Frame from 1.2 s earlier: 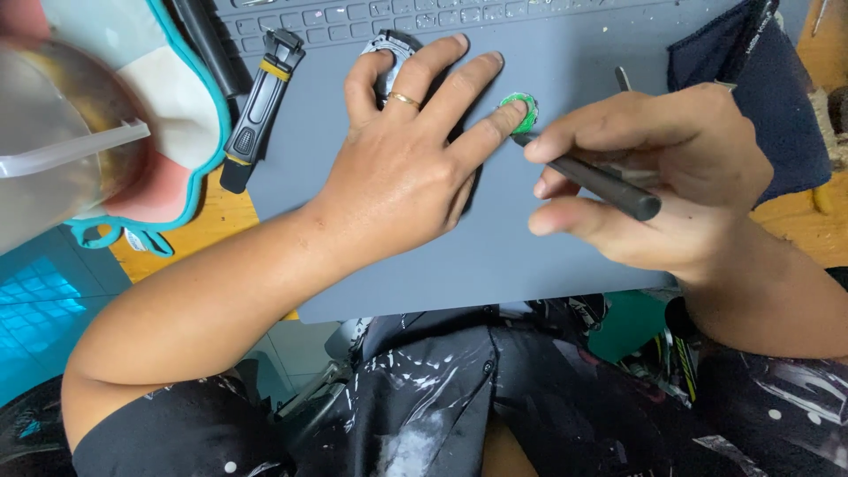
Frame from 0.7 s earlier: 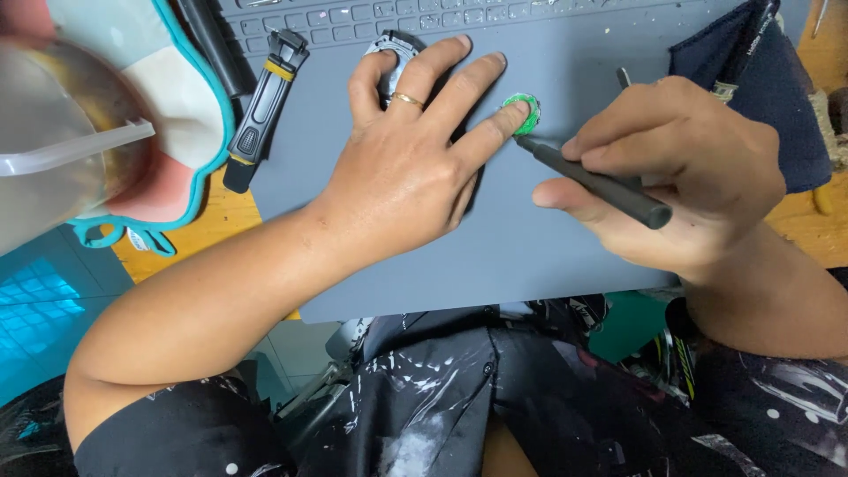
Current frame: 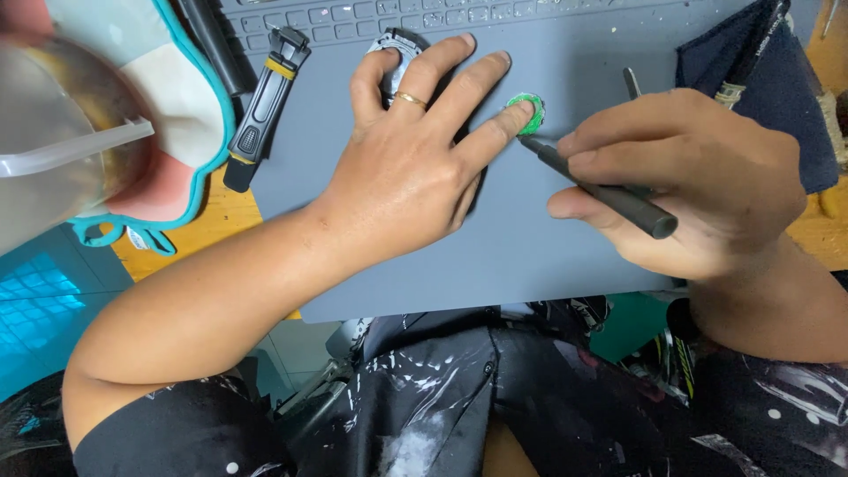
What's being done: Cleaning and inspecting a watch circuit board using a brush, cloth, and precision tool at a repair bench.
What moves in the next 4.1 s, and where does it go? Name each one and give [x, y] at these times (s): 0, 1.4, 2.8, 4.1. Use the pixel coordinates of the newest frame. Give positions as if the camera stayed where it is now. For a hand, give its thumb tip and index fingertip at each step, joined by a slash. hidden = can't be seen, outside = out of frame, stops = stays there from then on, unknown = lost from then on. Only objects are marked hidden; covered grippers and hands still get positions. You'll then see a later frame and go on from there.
black pen-shaped precision tool: [600, 187] [590, 163] [568, 174] outside
left hand: [476, 143]/[520, 106] [479, 145]/[521, 107] [478, 145]/[523, 106] [513, 141]/[528, 102]
right hand: [551, 205]/[573, 163] [594, 165]/[626, 151] [561, 196]/[570, 189] [811, 7]/outside

